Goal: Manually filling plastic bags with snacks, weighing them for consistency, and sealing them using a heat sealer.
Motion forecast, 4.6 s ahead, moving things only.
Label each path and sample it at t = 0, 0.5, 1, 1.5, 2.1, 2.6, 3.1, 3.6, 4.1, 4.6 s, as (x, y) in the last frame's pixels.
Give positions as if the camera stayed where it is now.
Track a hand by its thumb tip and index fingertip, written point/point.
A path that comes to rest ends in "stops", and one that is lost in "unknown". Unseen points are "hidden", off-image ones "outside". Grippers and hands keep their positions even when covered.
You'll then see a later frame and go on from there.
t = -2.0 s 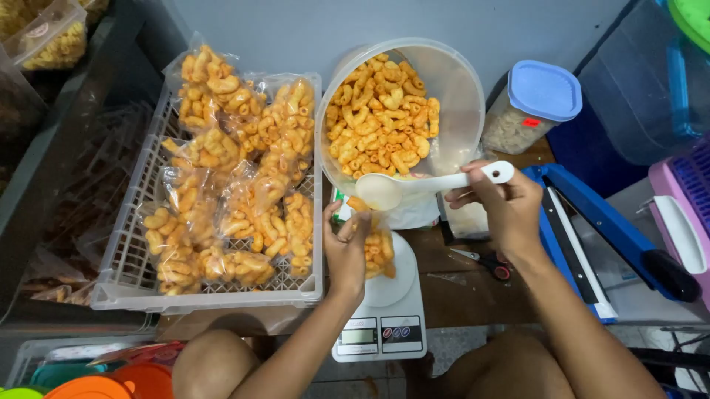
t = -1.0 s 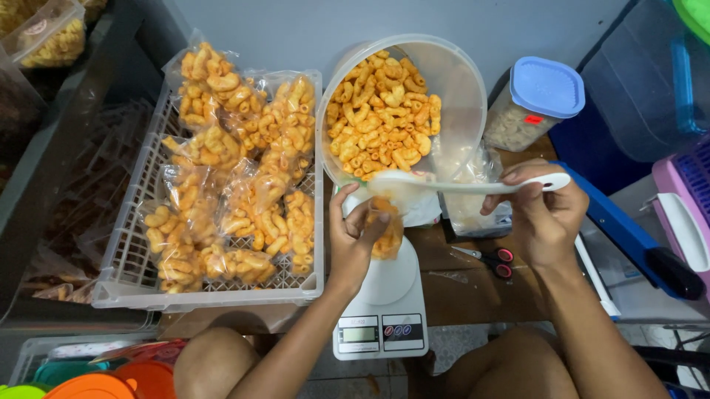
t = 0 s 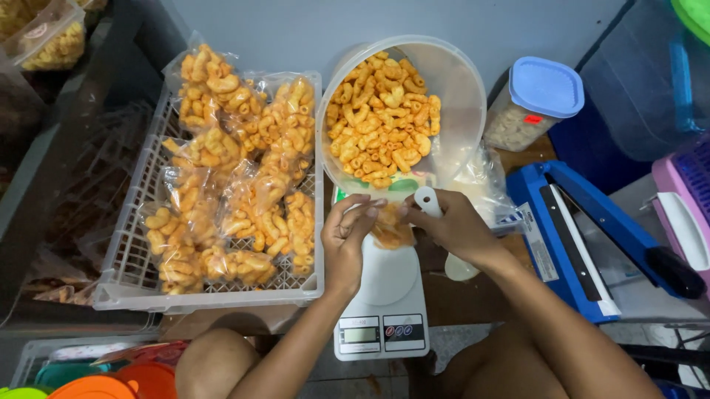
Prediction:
small clear plastic bag of orange snacks: (392, 225) (404, 231) (405, 232) (389, 229) (389, 235) (393, 234) (389, 236) (387, 244) (392, 232) (396, 231)
left hand: (376, 208)/(370, 194) (374, 210)/(362, 201) (378, 210)/(362, 189) (372, 207)/(377, 205) (374, 209)/(379, 196) (393, 214)/(397, 191) (382, 210)/(379, 194) (377, 212)/(376, 203) (406, 225)/(385, 188) (408, 228)/(370, 186)
right hand: (401, 208)/(401, 213) (405, 199)/(403, 207) (411, 206)/(413, 196) (405, 205)/(408, 201) (409, 205)/(407, 203) (407, 208)/(407, 202) (395, 219)/(392, 202) (394, 224)/(393, 212) (409, 214)/(411, 208) (405, 204)/(401, 199)

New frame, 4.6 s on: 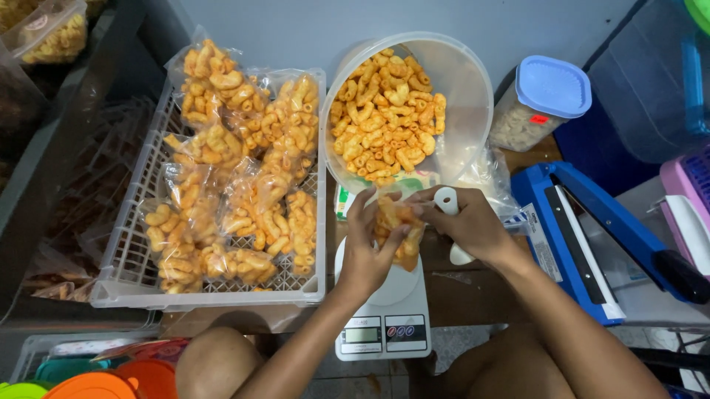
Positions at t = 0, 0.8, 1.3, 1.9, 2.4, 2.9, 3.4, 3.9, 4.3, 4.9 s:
small clear plastic bag of orange snacks: (399, 231) (400, 237) (398, 233) (403, 230) (395, 235) (395, 238) (393, 239) (394, 243) (409, 242) (387, 231)
left hand: (412, 227)/(373, 185) (397, 215)/(393, 201) (385, 210)/(401, 208) (414, 231)/(391, 189) (387, 210)/(390, 197) (384, 210)/(384, 203) (388, 205)/(393, 195) (389, 209)/(393, 203) (385, 212)/(387, 209) (392, 217)/(374, 195)
right hand: (409, 203)/(404, 199) (414, 213)/(409, 210) (408, 212)/(407, 203) (414, 211)/(415, 194) (411, 216)/(410, 205) (412, 215)/(408, 208) (402, 222)/(402, 204) (405, 223)/(412, 216) (411, 220)/(411, 201) (409, 214)/(405, 213)

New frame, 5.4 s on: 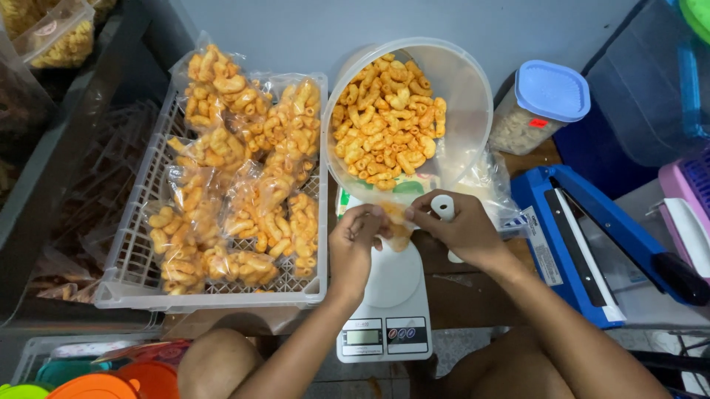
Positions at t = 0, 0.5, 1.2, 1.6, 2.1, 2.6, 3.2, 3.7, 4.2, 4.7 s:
white plastic spoon: (446, 215) (439, 217) (453, 247) (451, 214) (449, 222) (459, 213) (445, 213) (438, 218) (450, 215) (448, 254)
small clear plastic bag of orange snacks: (394, 224) (390, 230) (401, 237) (396, 247) (398, 253) (411, 230) (399, 243) (400, 230) (409, 233) (406, 230)
left hand: (378, 216)/(382, 211) (378, 214)/(366, 201) (400, 223)/(379, 191) (399, 224)/(373, 190) (402, 228)/(379, 191) (390, 218)/(389, 213) (390, 219)/(396, 220) (384, 218)/(389, 216) (403, 224)/(400, 249) (388, 207)/(387, 233)

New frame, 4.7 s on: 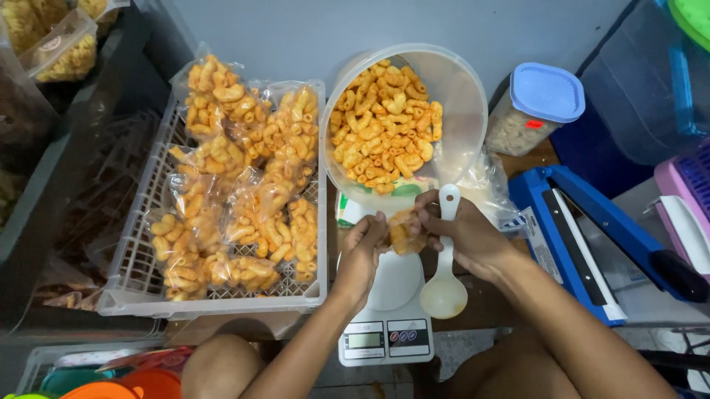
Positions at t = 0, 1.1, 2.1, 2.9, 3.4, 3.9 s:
white plastic spoon: (446, 255) (446, 260) (440, 173) (430, 182) (445, 172) (445, 193)
small clear plastic bag of orange snacks: (404, 233) (402, 262) (381, 261) (381, 256) (382, 247) (382, 238)
left hand: (385, 210)/(385, 236) (404, 235)/(384, 203) (365, 223)/(353, 214) (369, 218)/(353, 210) (369, 219)/(348, 202) (373, 217)/(347, 199)
right hand: (416, 216)/(410, 208) (415, 217)/(408, 209) (466, 171)/(461, 160) (453, 174)/(445, 175) (490, 162)/(482, 163) (494, 192)/(477, 190)

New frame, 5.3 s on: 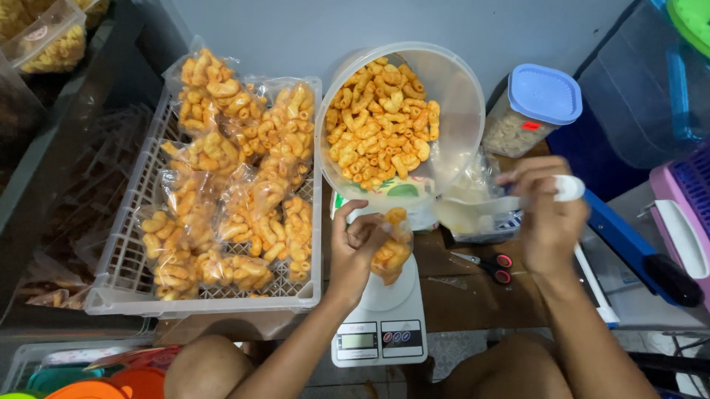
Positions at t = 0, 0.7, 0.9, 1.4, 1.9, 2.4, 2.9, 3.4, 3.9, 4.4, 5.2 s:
white plastic spoon: (505, 204) (446, 210) (441, 216) (435, 228) (427, 227) (445, 226) (441, 225) (443, 223) (451, 226) (453, 237) (433, 228)
small clear plastic bag of orange snacks: (390, 248) (393, 244) (388, 248) (387, 254) (385, 249) (395, 260) (396, 242) (405, 246) (389, 231) (384, 231) (385, 237)
left hand: (385, 228)/(367, 206) (398, 229)/(369, 197) (389, 225)/(363, 198) (384, 225)/(365, 202) (383, 225)/(363, 209) (371, 220)/(347, 209) (371, 222)/(365, 208) (377, 223)/(368, 205) (400, 228)/(383, 197) (396, 233)/(378, 206) (370, 226)/(368, 226)
right hand: (548, 178)/(518, 194) (402, 215)/(403, 210) (400, 223)/(399, 216) (402, 252)/(395, 224) (404, 238)/(391, 218) (405, 244)/(401, 215) (402, 229)/(398, 221) (406, 220)/(402, 213) (410, 227)/(407, 212) (412, 223)/(402, 221) (396, 232)/(393, 230)

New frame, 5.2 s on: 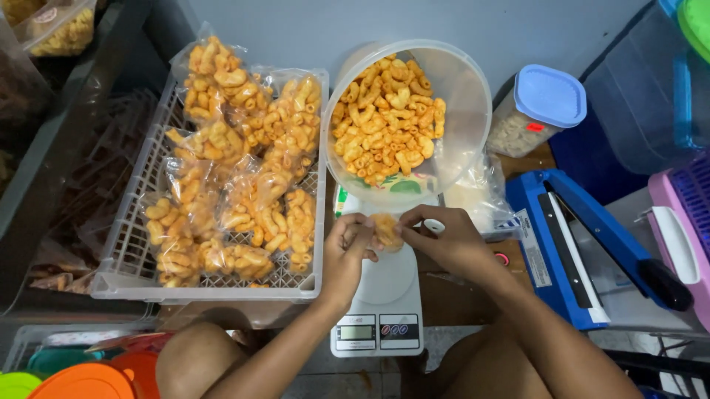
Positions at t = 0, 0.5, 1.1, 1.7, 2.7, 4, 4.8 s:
white plastic spoon: (434, 226) (446, 219) (468, 231) (456, 174) (448, 221) (444, 216) (442, 219)
left hand: (371, 222)/(369, 221) (384, 238)/(378, 220) (372, 219)/(364, 214) (371, 215)/(360, 203) (388, 225)/(384, 203) (400, 240)/(367, 191) (398, 243)/(386, 204)
right hand: (397, 229)/(394, 226) (410, 213)/(406, 215) (500, 163)/(455, 197) (498, 164)/(469, 169) (410, 207)/(408, 205) (401, 220)/(401, 206) (410, 229)/(408, 216)

